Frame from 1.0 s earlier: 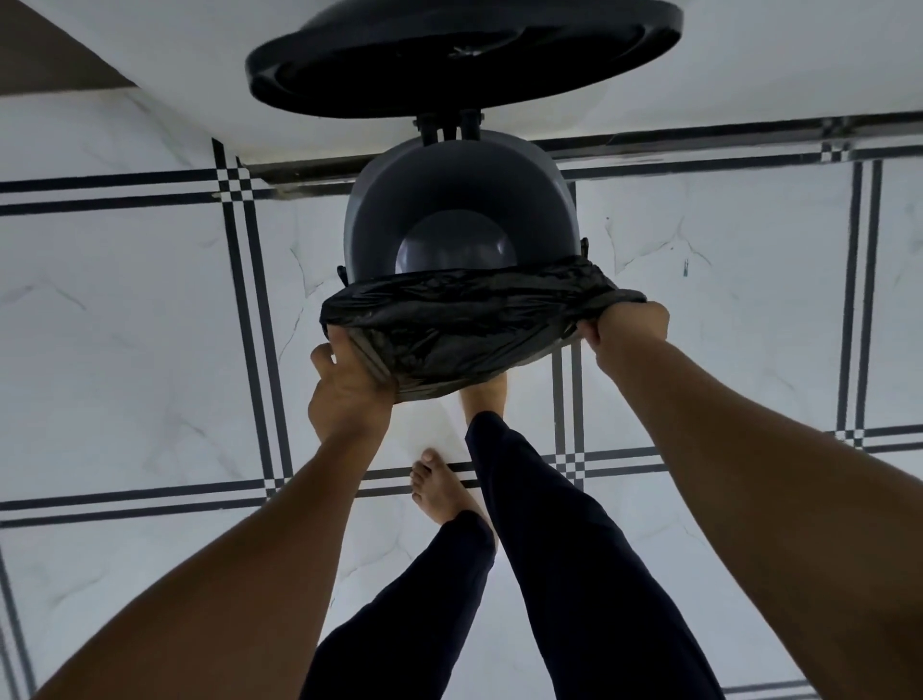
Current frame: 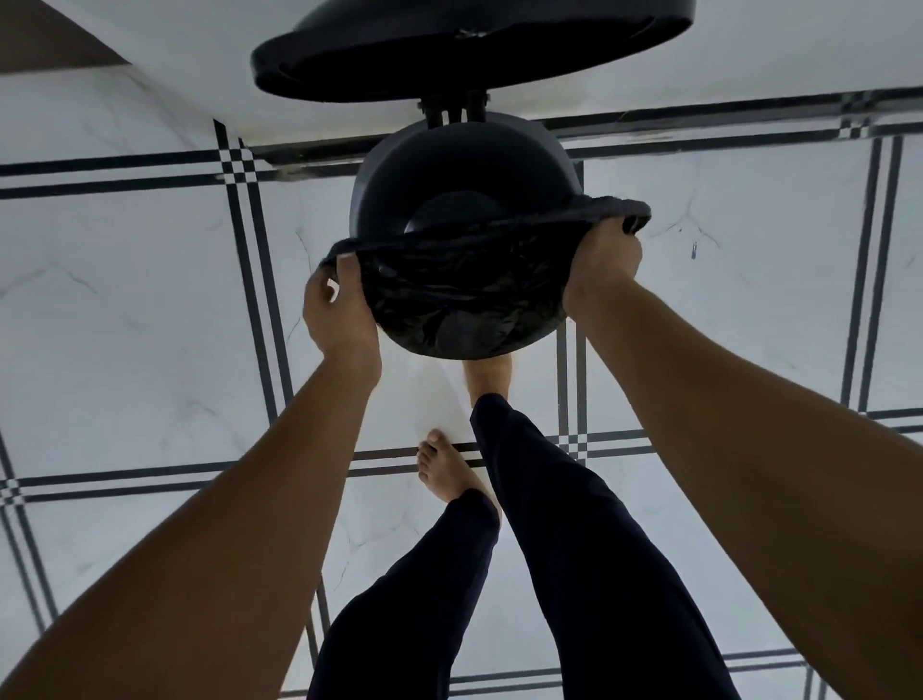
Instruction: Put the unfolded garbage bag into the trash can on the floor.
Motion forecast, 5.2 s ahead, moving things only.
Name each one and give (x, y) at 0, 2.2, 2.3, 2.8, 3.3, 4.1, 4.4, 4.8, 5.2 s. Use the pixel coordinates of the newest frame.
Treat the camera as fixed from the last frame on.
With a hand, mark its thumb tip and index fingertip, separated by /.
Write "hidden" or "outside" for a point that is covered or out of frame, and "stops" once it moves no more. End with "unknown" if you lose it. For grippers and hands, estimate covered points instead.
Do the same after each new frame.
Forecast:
black garbage bag: (469, 281) (474, 232) (455, 212) (457, 225) (468, 233) (471, 235) (461, 222) (463, 229) (471, 226)
left hand: (349, 251)/(361, 255) (437, 205)/(449, 193) (481, 252)/(484, 240) (464, 272)/(424, 221) (490, 290)/(418, 222) (504, 264)/(421, 217) (485, 254)/(482, 244) (483, 271)/(440, 248) (471, 241)/(461, 211)
right hand: (615, 214)/(598, 221) (514, 204)/(508, 164) (516, 206)/(518, 160) (515, 196)/(531, 142) (522, 198)/(529, 143) (520, 199)/(527, 144) (522, 203)/(526, 145) (515, 200)/(525, 145) (513, 202)/(523, 146)

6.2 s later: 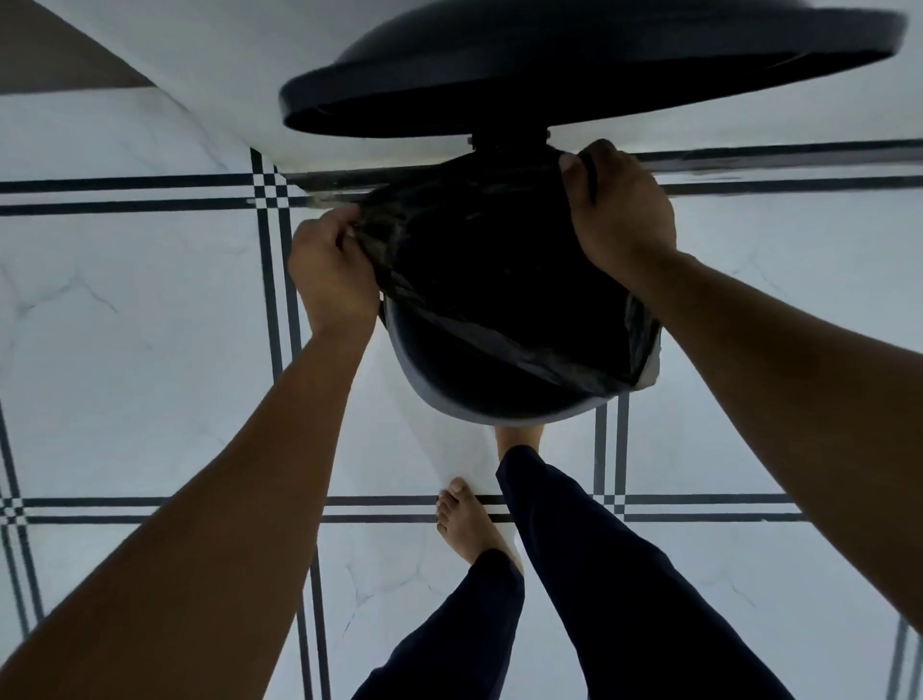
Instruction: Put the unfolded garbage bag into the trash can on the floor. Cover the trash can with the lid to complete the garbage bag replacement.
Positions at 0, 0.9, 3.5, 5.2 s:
black garbage bag: (508, 271) (522, 282) (515, 295) (519, 313)
left hand: (333, 240)/(352, 211) (482, 376)/(484, 403) (365, 286)/(374, 270) (462, 257)/(444, 239)
right hand: (572, 154)/(586, 175) (562, 375)/(633, 296) (672, 261)/(667, 236) (543, 257)/(555, 224)

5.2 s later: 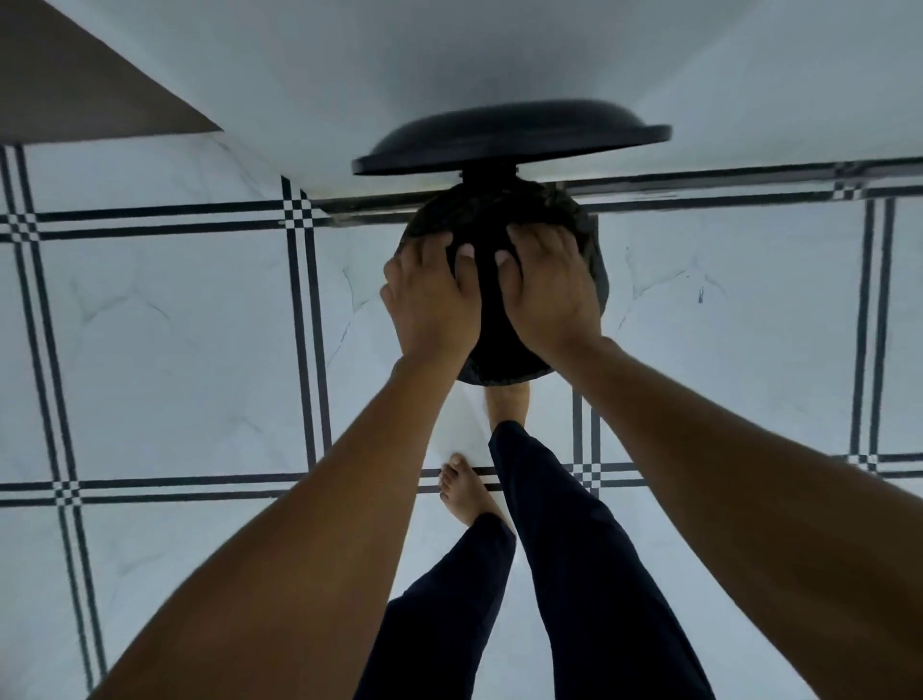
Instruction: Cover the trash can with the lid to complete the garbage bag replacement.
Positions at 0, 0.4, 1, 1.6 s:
black trash can lid: (512, 139) (503, 132) (511, 236) (499, 267)
left hand: (456, 255)/(443, 244) (408, 163)/(387, 153) (483, 314)/(466, 258) (475, 371)/(459, 315)
right hand: (508, 253)/(518, 232) (561, 163)/(558, 141) (538, 293)/(545, 243) (503, 355)/(514, 305)

